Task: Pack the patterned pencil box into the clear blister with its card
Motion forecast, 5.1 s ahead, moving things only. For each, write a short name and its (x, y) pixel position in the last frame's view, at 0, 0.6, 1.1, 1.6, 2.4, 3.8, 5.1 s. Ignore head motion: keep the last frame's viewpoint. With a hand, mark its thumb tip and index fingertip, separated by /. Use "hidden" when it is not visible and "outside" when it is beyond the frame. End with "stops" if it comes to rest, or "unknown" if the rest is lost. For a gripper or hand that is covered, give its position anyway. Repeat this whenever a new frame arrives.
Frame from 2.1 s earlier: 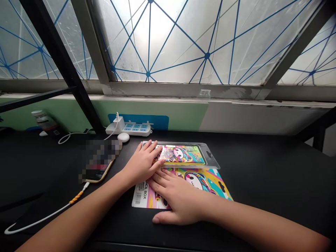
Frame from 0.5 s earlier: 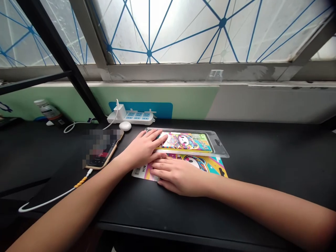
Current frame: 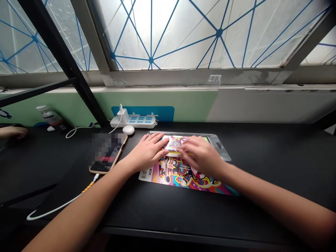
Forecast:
patterned pencil box: (180, 144) (180, 143) (185, 146) (185, 180) (190, 184) (184, 175) (192, 180)
left hand: (167, 150)/(169, 139) (167, 149)/(164, 131) (157, 153)/(164, 143) (153, 193)/(156, 168) (152, 195)/(146, 153) (156, 191)/(150, 156) (154, 194)/(154, 161)
right hand: (181, 152)/(180, 153) (189, 149)/(194, 138) (212, 155)/(210, 145) (214, 200)/(213, 185) (224, 160)/(221, 163) (185, 167)/(184, 164) (228, 213)/(225, 165)

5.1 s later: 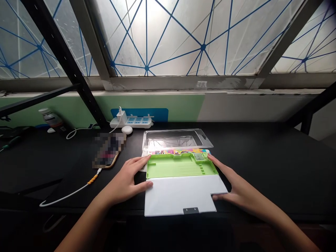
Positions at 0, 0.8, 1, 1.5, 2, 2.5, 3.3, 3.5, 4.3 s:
patterned pencil box: (182, 169) (178, 132) (174, 131) (174, 137) (163, 136) (163, 136) (162, 143) stops
printed backing card: (177, 153) (177, 153) (177, 153) (177, 153) (176, 160) (184, 170) (215, 151) (214, 153) (220, 151)
clear plastic blister: (176, 139) (176, 139) (176, 139) (176, 139) (176, 139) (176, 139) (168, 135) (169, 135) (175, 134)
left hand: (150, 181)/(150, 155) (160, 144)/(150, 122) (159, 139)/(151, 123) (160, 145)/(155, 133) (159, 141)/(154, 139) (161, 142)/(159, 133) (161, 145)/(159, 143) stops
right hand: (211, 194)/(209, 156) (205, 145)/(204, 132) (197, 138)/(196, 128) (198, 141)/(195, 137) (180, 185)/(171, 158) (181, 164)/(180, 155) (206, 138)/(213, 145) (205, 138)/(209, 143) (206, 139)/(213, 143)

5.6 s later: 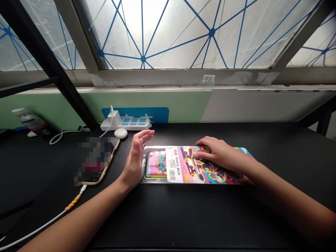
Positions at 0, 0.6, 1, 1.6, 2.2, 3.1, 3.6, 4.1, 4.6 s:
patterned pencil box: (159, 164) hidden hidden (181, 144) (179, 157) (185, 156) (182, 153) hidden hidden
printed backing card: (211, 165) (189, 165) (187, 168) (181, 158) (179, 175) (184, 138) (182, 148) (183, 152) (183, 153)
clear plastic blister: (156, 165) hidden hidden (181, 143) (180, 159) (185, 155) (182, 153) hidden hidden
left hand: (134, 139)/(151, 132) (147, 149)/(143, 131) (149, 144)/(141, 130) (132, 130)/(142, 142) (164, 164)/(163, 146) (167, 166)/(170, 139) (162, 158)/(160, 147) (157, 164)/(160, 156) (163, 164)/(158, 139)
right hand: (192, 153)/(195, 148) (197, 145)/(197, 140) (200, 154)/(205, 157) (209, 153)/(215, 152) (202, 172)/(188, 164) (202, 165)/(201, 140) (205, 158)/(202, 147) (198, 164)/(191, 157) (191, 178)/(179, 156)

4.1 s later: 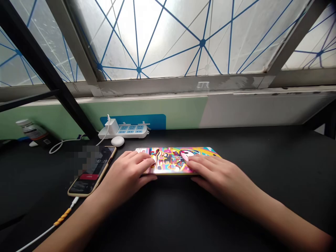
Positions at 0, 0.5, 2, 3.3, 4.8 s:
patterned pencil box: hidden hidden (168, 160) (167, 151) (166, 153)
printed backing card: (177, 160) (180, 163) (235, 163) (177, 185) (165, 193)
clear plastic blister: hidden hidden (172, 161) (170, 152) (163, 167)
left hand: (152, 173)/(154, 164) (158, 173)/(154, 147) (164, 177)/(160, 151) (153, 161)/(153, 146) (156, 178)/(157, 150)
right hand: (194, 173)/(186, 165) (187, 188)/(174, 164) (200, 181)/(191, 152) (145, 209)/(137, 185) (178, 153)/(176, 145)

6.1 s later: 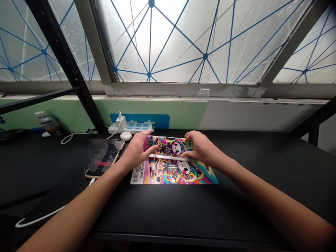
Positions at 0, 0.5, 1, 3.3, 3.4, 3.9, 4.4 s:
patterned pencil box: (171, 148) (169, 140) (175, 180) (188, 177) (187, 176) (178, 176) (176, 168)
left hand: (156, 146)/(153, 130) (156, 145)/(155, 133) (151, 186)/(159, 175) (156, 184)/(156, 173) (156, 182)/(156, 171) (155, 197)/(155, 156) (153, 185)/(150, 150)
right hand: (181, 155)/(185, 142) (186, 147)/(184, 136) (208, 193)/(199, 188) unknown

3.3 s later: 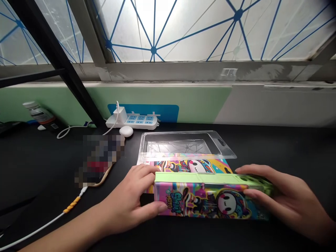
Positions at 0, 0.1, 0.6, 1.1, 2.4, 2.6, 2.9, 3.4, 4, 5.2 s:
patterned pencil box: (210, 196) (208, 194) (194, 193) (191, 180) (195, 177) (196, 176) (195, 174) (192, 150) (178, 141) (170, 147)
printed backing card: (186, 167) (186, 167) (186, 167) (186, 167) (186, 167) (186, 167) (186, 167) (186, 167) (186, 167) (223, 213)
clear plastic blister: (184, 146) (184, 146) (184, 146) (184, 146) (184, 146) (184, 146) (184, 146) (184, 146) (184, 146) (176, 148)
left hand: (164, 204)/(164, 184) (163, 199)/(163, 181) (162, 218)/(161, 162) (160, 200)/(155, 153) (150, 182)/(153, 157) (145, 169)/(153, 158) (149, 186)/(148, 149) (155, 163)/(145, 132) (163, 150)/(157, 135) (167, 151)/(163, 147)

